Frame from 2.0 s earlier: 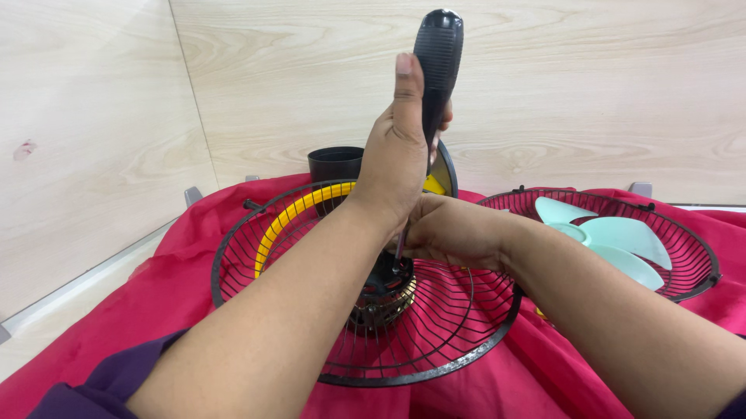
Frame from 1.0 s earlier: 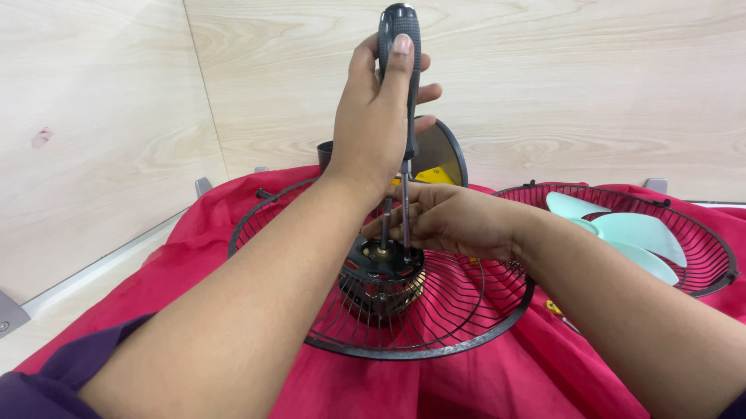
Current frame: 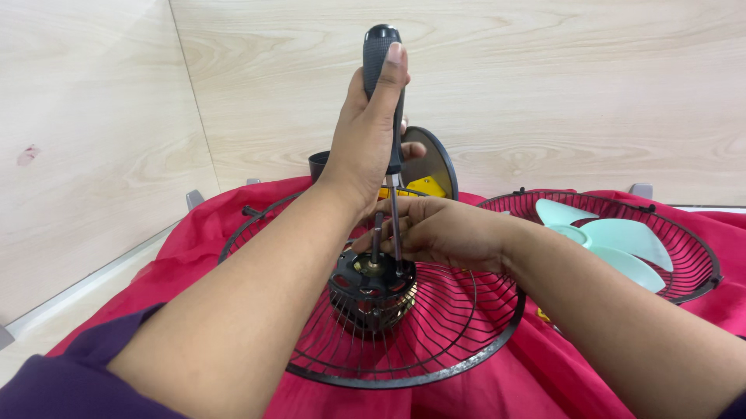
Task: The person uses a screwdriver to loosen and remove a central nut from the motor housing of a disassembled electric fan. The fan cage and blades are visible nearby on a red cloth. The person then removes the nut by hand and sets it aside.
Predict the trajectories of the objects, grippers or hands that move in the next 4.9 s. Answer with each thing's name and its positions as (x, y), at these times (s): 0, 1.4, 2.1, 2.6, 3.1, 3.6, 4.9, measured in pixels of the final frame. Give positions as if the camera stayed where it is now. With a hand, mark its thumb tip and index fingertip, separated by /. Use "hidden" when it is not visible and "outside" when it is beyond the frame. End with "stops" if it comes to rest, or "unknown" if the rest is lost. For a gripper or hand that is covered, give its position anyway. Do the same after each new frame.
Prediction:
black-handled screwdriver: (390, 142) (377, 143) (438, 141) (401, 140) (404, 143) (399, 146) (394, 142)
left hand: (402, 50)/(411, 77) (375, 60)/(395, 94) (426, 52)/(444, 137) (420, 71)/(423, 123) (432, 126)/(394, 110) (412, 115)/(412, 107) (413, 127)/(414, 107)
right hand: (408, 251)/(358, 223) (403, 247)/(354, 221) (393, 240)/(373, 237) (408, 217)/(384, 212) (402, 224)/(389, 219) (401, 237)/(362, 213) (389, 215)/(375, 218)

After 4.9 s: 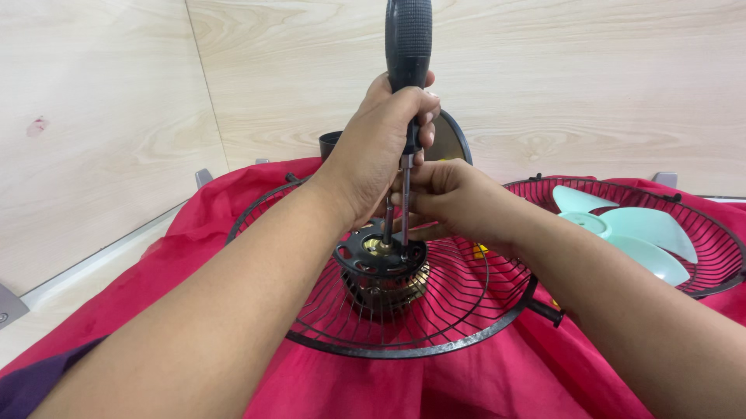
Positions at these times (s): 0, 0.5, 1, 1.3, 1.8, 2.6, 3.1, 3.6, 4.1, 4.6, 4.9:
black-handled screwdriver: (409, 116) (413, 114) (442, 117) (436, 121) (435, 119) (411, 114) (422, 118) (414, 120) (442, 121) (428, 119) (430, 116)
left hand: (430, 99)/(432, 79) (463, 95)/(444, 109) (498, 103)/(474, 128) (504, 86)/(476, 126) (477, 113)/(442, 87) (452, 73)/(434, 105) (475, 91)/(438, 120) (469, 90)/(434, 124) (508, 59)/(449, 130) (488, 79)/(450, 122) (469, 85)/(414, 95)
right hand: (401, 195)/(386, 198) (404, 202)/(389, 200) (405, 213)/(395, 203) (401, 202)/(388, 202) (403, 201)/(392, 201) (406, 199)/(394, 198) (407, 207)/(400, 208) (405, 204)/(399, 205) (403, 210)/(394, 195) (434, 184)/(400, 129) (436, 136)/(409, 96)

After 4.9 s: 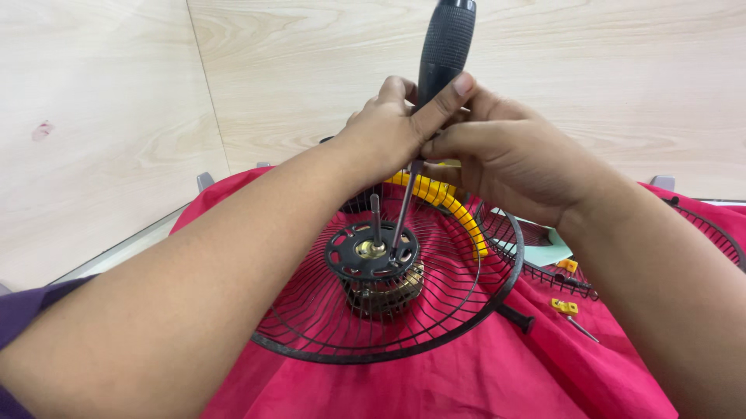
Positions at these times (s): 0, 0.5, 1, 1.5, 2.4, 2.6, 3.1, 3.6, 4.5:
black-handled screwdriver: (429, 119) (406, 124) (396, 125) (406, 123) (420, 124) (415, 125) (425, 124) (423, 122) (444, 126)
left hand: (467, 89)/(413, 99) (392, 209)/(406, 207) (394, 207)/(405, 204) (396, 208)/(404, 203) (395, 208)/(402, 211) stops
right hand: (434, 138)/(408, 99) (404, 150)/(387, 112) (389, 148)/(386, 116) (377, 159)/(397, 117) (406, 106)/(406, 119) (415, 128)/(404, 122) (417, 140)/(422, 119) (404, 154)/(420, 119) (453, 126)/(433, 120)

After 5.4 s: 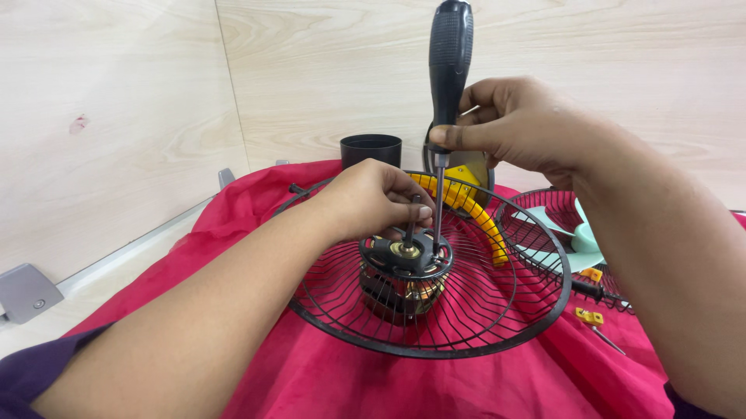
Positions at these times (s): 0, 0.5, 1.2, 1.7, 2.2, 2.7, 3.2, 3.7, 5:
black-handled screwdriver: (444, 123) (477, 123) (488, 126) (470, 122) (474, 127) stops
left hand: (427, 213)/(430, 212) (429, 213)/(431, 212) (427, 213)/(429, 212) (431, 213)/(434, 210) (431, 215)/(433, 213) (424, 230)/(428, 237) (420, 232)/(418, 236) (420, 231)/(417, 230) (423, 233)/(416, 225)
right hand: (435, 140)/(443, 123) (456, 154)/(477, 133) (461, 149)/(489, 148) (441, 138)/(469, 142) (427, 136)/(433, 134) (475, 124)/(450, 118) (461, 132)/(453, 124) (443, 139)/(458, 124) (424, 143)/(461, 143)

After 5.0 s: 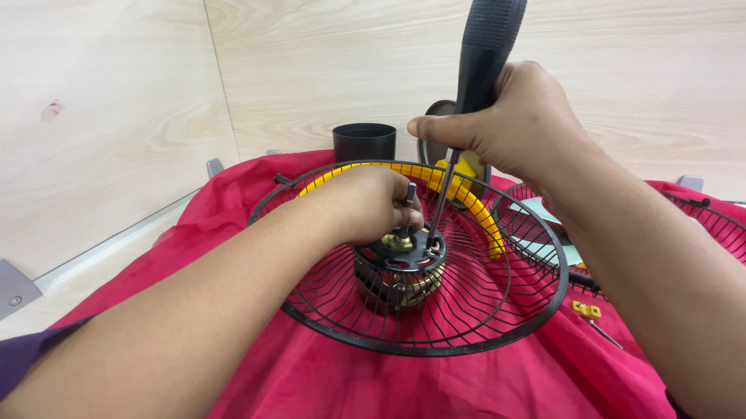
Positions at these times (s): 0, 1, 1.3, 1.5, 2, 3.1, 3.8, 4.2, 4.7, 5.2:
black-handled screwdriver: (466, 114) (642, 110) (594, 227) (580, 239) (573, 263) (534, 305) stops
left hand: (418, 224)/(410, 216) (417, 227)/(394, 207) (422, 227)/(386, 211) (423, 222)/(387, 213) (428, 268)/(422, 213) (402, 210)/(402, 227) (418, 243)/(395, 232) (419, 263)/(397, 232) stops
right hand: (418, 130)/(457, 131) (599, 76)/(608, 86) (544, 209)/(550, 175) (532, 213)/(522, 180) (510, 252)/(489, 220) (518, 204)/(500, 195) (525, 210)/(507, 206) (559, 215)/(552, 207) (610, 295)/(599, 278) (635, 303)/(598, 294)

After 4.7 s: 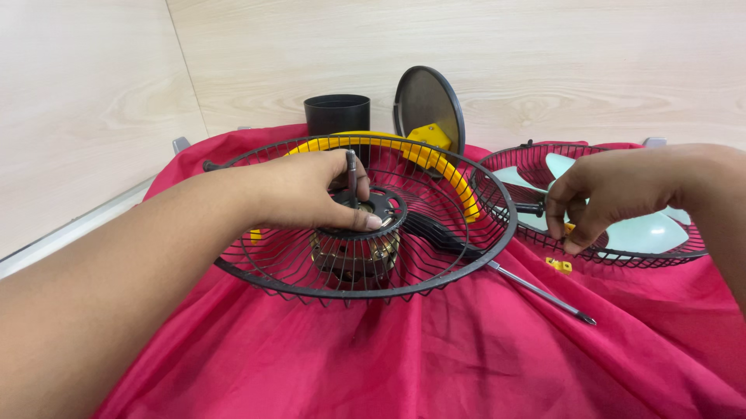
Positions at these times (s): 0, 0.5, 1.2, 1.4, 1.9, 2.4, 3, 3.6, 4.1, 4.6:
long silver screw: hidden hidden hidden hidden (576, 295) (550, 143) (388, 202) (384, 190) (380, 182) (392, 205)
small yellow plastic clip: (558, 264) (558, 264) (559, 254) (563, 257) (572, 265) (582, 275) (582, 275) hidden hidden hidden
left hand: (380, 231)/(358, 203) (379, 231)/(359, 202) (378, 230)/(356, 203) (381, 231)/(357, 202) (381, 232)/(359, 203) (377, 230)/(357, 198) (379, 230)/(359, 197) (376, 173)/(367, 202) (394, 246)/(363, 205) (394, 251)/(359, 184)
right hand: (569, 253)/(560, 238) (591, 259)/(558, 253) (614, 271)/(590, 256) (622, 294)/(585, 275) (590, 294)/(579, 289) (564, 154)/(535, 117) (398, 182)/(386, 175) (387, 175)/(381, 171) (388, 166)/(379, 165) (405, 189)/(391, 182)

